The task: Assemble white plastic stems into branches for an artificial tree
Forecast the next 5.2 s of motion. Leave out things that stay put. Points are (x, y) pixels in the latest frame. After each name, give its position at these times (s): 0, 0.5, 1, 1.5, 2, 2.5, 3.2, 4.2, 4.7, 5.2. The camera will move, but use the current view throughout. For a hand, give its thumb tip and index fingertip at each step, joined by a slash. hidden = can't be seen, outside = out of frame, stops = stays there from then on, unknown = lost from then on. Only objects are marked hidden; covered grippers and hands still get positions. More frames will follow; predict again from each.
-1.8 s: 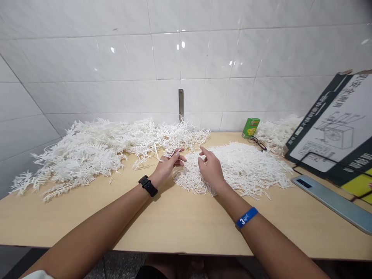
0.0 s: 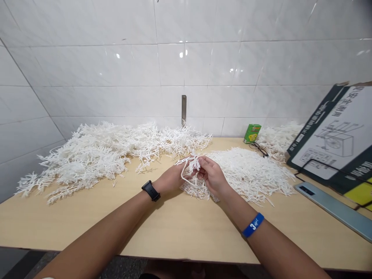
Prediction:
white plastic branch with bent stalk: (189, 165) (184, 168) (179, 172) (179, 168) (179, 173) (179, 171) (178, 172) (177, 170) (180, 174) (169, 165)
right hand: (198, 159)/(197, 163) (192, 164)/(192, 167) (191, 169)/(185, 168) (192, 171)/(194, 177) (189, 168)/(191, 173) (189, 171)/(191, 179) (187, 170)/(192, 178) (183, 174)/(194, 183) (185, 169)/(192, 181) (185, 171)/(195, 182)

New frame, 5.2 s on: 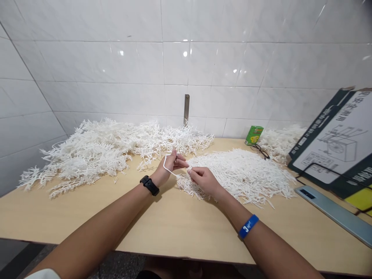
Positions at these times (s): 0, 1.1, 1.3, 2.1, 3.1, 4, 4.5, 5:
white plastic branch with bent stalk: (171, 164) (171, 165) (174, 168) (176, 167) (181, 178) (169, 160) (169, 164) (179, 172)
left hand: (176, 148)/(186, 160) (178, 148)/(193, 157) (184, 152)/(197, 155) (185, 153)/(197, 164) (193, 162)/(205, 160) (174, 148)/(179, 147) (180, 154)/(191, 151) (189, 161)/(194, 156)
right hand: (187, 171)/(197, 181) (191, 167)/(199, 179) (194, 162)/(198, 178) (184, 177)/(194, 187) (181, 178)/(190, 186) (200, 162)/(198, 174) (202, 159)/(199, 170) (178, 182)/(179, 166)

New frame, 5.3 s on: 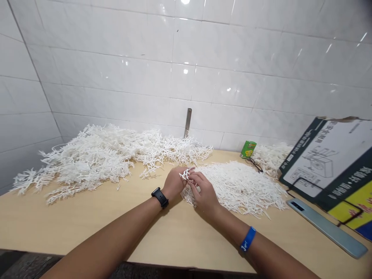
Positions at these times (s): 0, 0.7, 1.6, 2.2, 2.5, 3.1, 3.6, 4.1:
pile of small white plastic stems: (238, 186) (238, 186) (223, 180) (232, 178) (233, 181) stops
left hand: (193, 174)/(192, 181) (177, 167)/(184, 167) (203, 199)/(203, 184) (203, 192)/(204, 188) (202, 189)/(204, 182) (197, 181)/(199, 173) (175, 176)/(173, 170) (166, 214)/(166, 196)
right hand: (189, 184)/(185, 182) (184, 132)/(191, 129) (219, 185)/(220, 177) (223, 182)/(222, 183) (228, 165)/(226, 163) (241, 179)/(235, 181) (258, 212)/(242, 198) (250, 248)/(234, 224)

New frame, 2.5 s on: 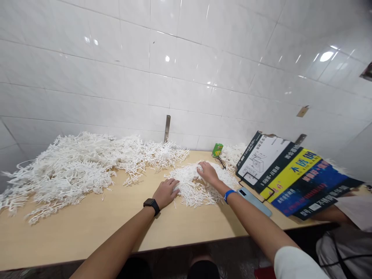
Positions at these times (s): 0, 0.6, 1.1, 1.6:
left hand: (178, 190)/(179, 183) (174, 184)/(176, 176) (156, 182)/(154, 176) (149, 214)/(149, 199)
right hand: (198, 168)/(197, 166) (206, 179)/(203, 180) (215, 202)/(207, 193) (208, 226)/(199, 213)

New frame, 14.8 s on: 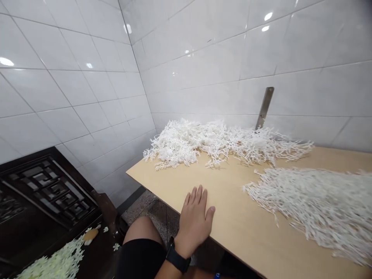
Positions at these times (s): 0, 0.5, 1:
left hand: (214, 210)/(208, 192) (160, 167)/(162, 169) (162, 145)/(164, 146)

